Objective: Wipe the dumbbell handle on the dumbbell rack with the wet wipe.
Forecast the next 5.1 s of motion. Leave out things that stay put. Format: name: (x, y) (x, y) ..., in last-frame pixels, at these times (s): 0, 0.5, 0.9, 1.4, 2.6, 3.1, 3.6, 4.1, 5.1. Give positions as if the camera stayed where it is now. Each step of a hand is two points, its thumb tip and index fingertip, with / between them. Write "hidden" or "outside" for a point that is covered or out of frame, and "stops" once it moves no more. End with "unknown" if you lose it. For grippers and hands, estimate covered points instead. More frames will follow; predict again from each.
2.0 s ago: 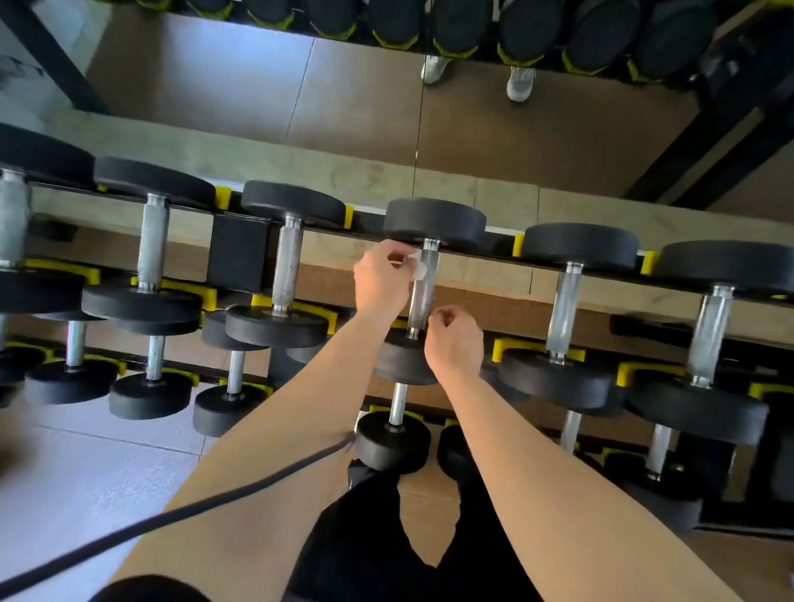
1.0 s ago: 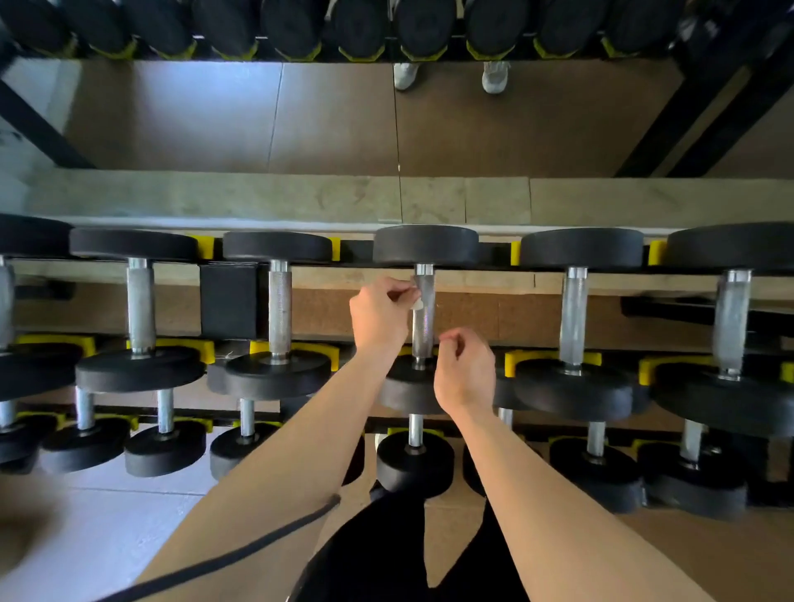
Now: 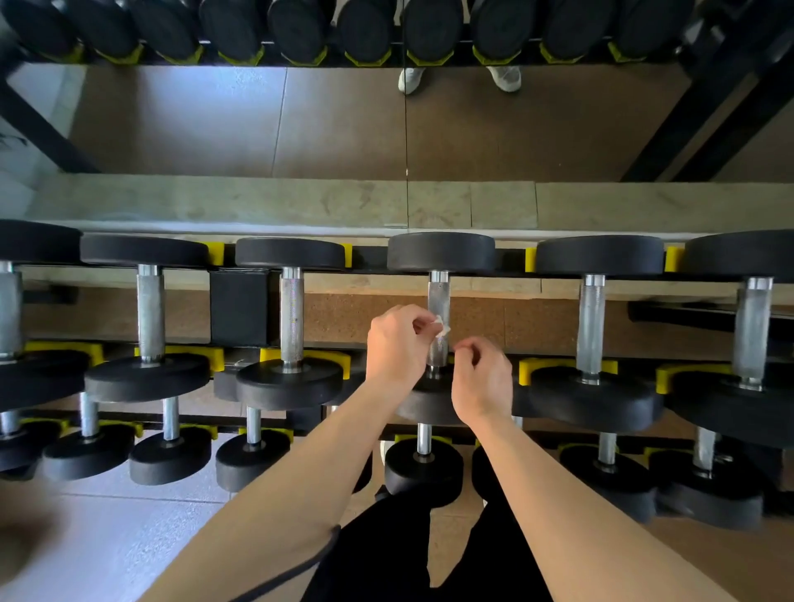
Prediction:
small white wet wipe: (440, 328) (443, 341) (439, 332) (440, 332) (447, 284) (448, 301) (448, 289) (441, 313) (437, 279)
left hand: (436, 324)/(434, 320) (439, 329)/(436, 327) (432, 328)/(426, 328) (438, 335)/(439, 325) (415, 319)/(424, 322) (415, 321)/(424, 323) (416, 320)/(424, 323) (414, 318)/(420, 313) (442, 280)/(438, 278)
right hand: (465, 344)/(452, 352) (464, 344)/(452, 352) (467, 343)/(454, 350) (441, 335)/(442, 323) (452, 284)/(451, 280) (452, 306)/(451, 299) (454, 290)/(453, 283) (441, 311)/(440, 308) (460, 342)/(448, 344)

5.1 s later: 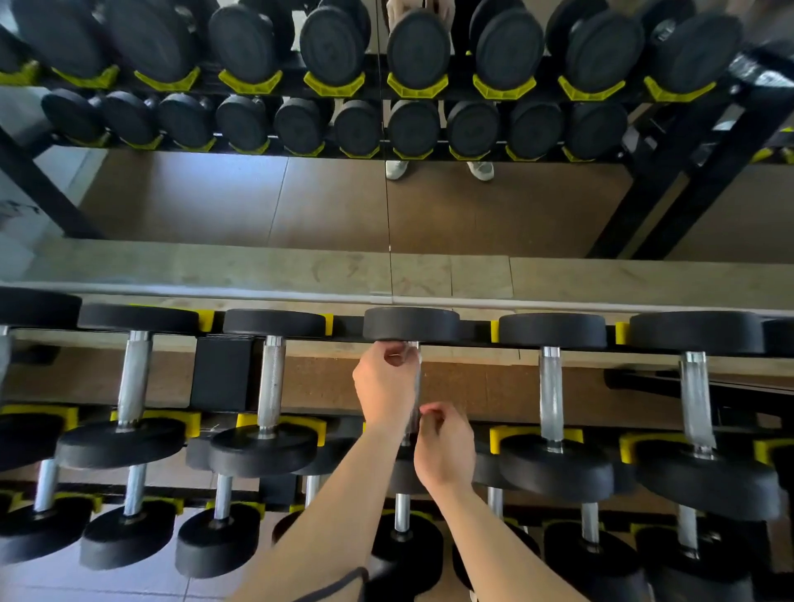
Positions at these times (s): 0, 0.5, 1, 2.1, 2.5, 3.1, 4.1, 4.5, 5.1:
small white wet wipe: (408, 349) (403, 352) (404, 364) (403, 369) (402, 385) (417, 377) (405, 406) (407, 423) (392, 410)
left hand: (413, 349)/(409, 348) (396, 349)/(395, 345) (400, 362)/(401, 365) (395, 367)/(396, 361) (394, 383)/(399, 380) (385, 398)/(398, 400) (385, 394)/(395, 405) (382, 394)/(394, 406) (395, 411)/(396, 403)
right hand: (430, 408)/(418, 410) (432, 410)/(422, 412) (431, 412)/(421, 417) (430, 412)/(420, 418) (430, 411)/(420, 417) (422, 380)/(423, 375) (408, 407)/(411, 404) (410, 427)/(410, 423) (400, 414)/(392, 409)

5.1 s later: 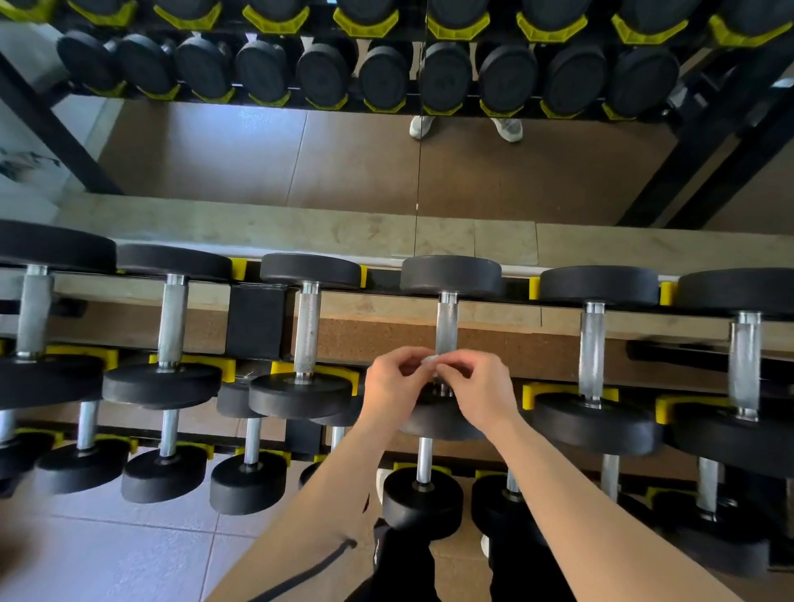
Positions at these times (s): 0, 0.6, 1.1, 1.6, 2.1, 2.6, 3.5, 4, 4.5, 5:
small white wet wipe: (431, 360) (433, 365) (458, 366) (457, 379) (460, 373) (350, 366) (301, 304) (301, 314) (299, 329) (306, 333)
left hand: (434, 361)/(435, 353) (430, 367)/(428, 360) (433, 367)/(447, 360) (403, 381)/(410, 374) (399, 376)/(412, 372) (345, 374)/(350, 359) (294, 305)/(295, 294) (300, 316)/(300, 312) (298, 330)/(298, 329) (304, 335)/(304, 333)
right hand: (438, 364)/(431, 359) (473, 365)/(468, 359) (461, 364)/(461, 354) (457, 376)/(458, 370) (459, 371)/(460, 364) (348, 370)/(352, 365) (340, 355)/(331, 351) (337, 356)/(324, 357) stops

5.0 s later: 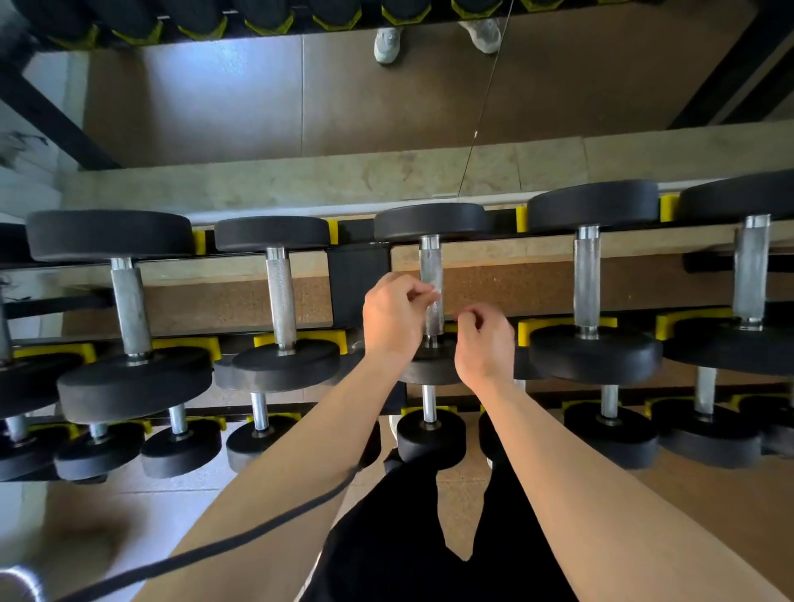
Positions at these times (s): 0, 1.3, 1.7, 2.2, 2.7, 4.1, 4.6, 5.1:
small white wet wipe: (433, 293) (425, 328) (438, 308) (438, 301) (441, 256) (431, 285) (428, 289) (427, 297)
left hand: (432, 295)/(430, 293) (425, 320)/(420, 315) (437, 309)/(434, 307) (438, 306)/(437, 297) (400, 283)/(406, 274) (392, 294)/(395, 291) stops
right hand: (469, 311)/(455, 319) (464, 312)/(452, 319) (466, 312)/(453, 320) (441, 305)/(436, 299) (442, 261)/(442, 255) (433, 286)/(431, 278) (434, 299)/(426, 278) (428, 294)/(426, 288)

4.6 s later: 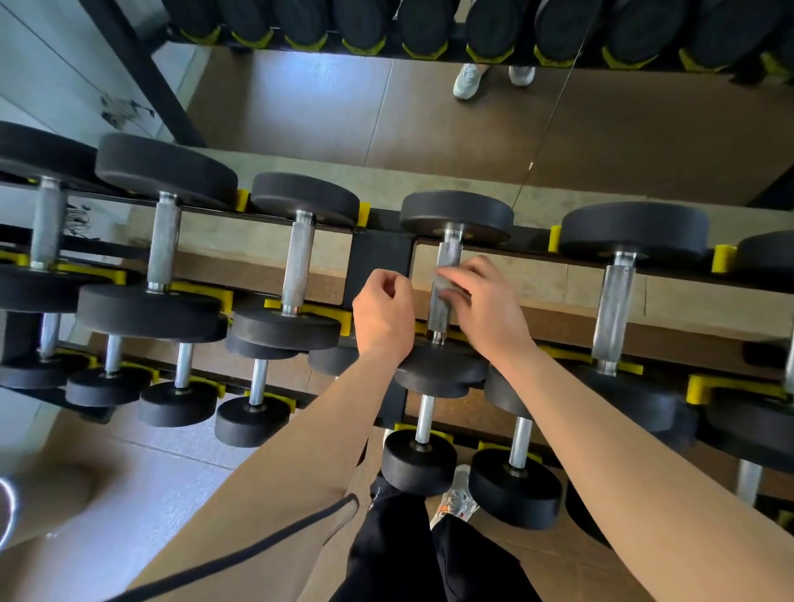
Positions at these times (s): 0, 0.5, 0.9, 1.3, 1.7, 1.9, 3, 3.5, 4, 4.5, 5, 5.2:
small white wet wipe: (440, 282) (438, 290) (434, 297) (438, 301) (425, 314) (437, 275) (449, 288) (454, 292) (459, 284) (446, 317) stops
right hand: (444, 293)/(442, 271) (440, 286)/(439, 280) (435, 297)/(435, 290) (438, 299)/(438, 296) (429, 310)/(429, 309) (434, 273)/(435, 272) (447, 283)/(450, 281) (453, 285)/(455, 282) (464, 274)/(461, 271) (447, 313)/(449, 311) (444, 320)/(447, 319) (437, 322)/(447, 315)

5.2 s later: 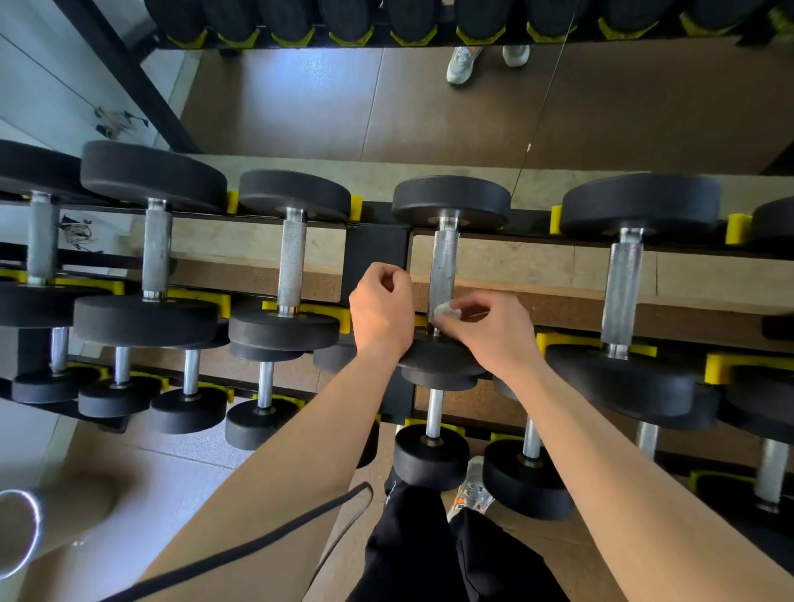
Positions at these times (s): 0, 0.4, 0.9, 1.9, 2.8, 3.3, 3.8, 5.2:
small white wet wipe: (445, 313) (442, 303) (444, 312) (440, 276) (437, 244) (429, 277) (342, 332) (282, 237)
left hand: (397, 273)/(405, 271) (396, 272)/(405, 272) (397, 273)/(406, 272) (434, 281)/(439, 276) (434, 242)/(433, 235) (427, 274)/(426, 270) (341, 325)/(339, 325) (276, 233)/(282, 227)
right hand: (436, 314)/(446, 306) (438, 300)/(444, 296) (440, 311)/(446, 309) (442, 274)/(444, 269) (467, 291)/(454, 290) (465, 290)/(454, 292) (425, 298)/(420, 303) (312, 272)/(305, 273)

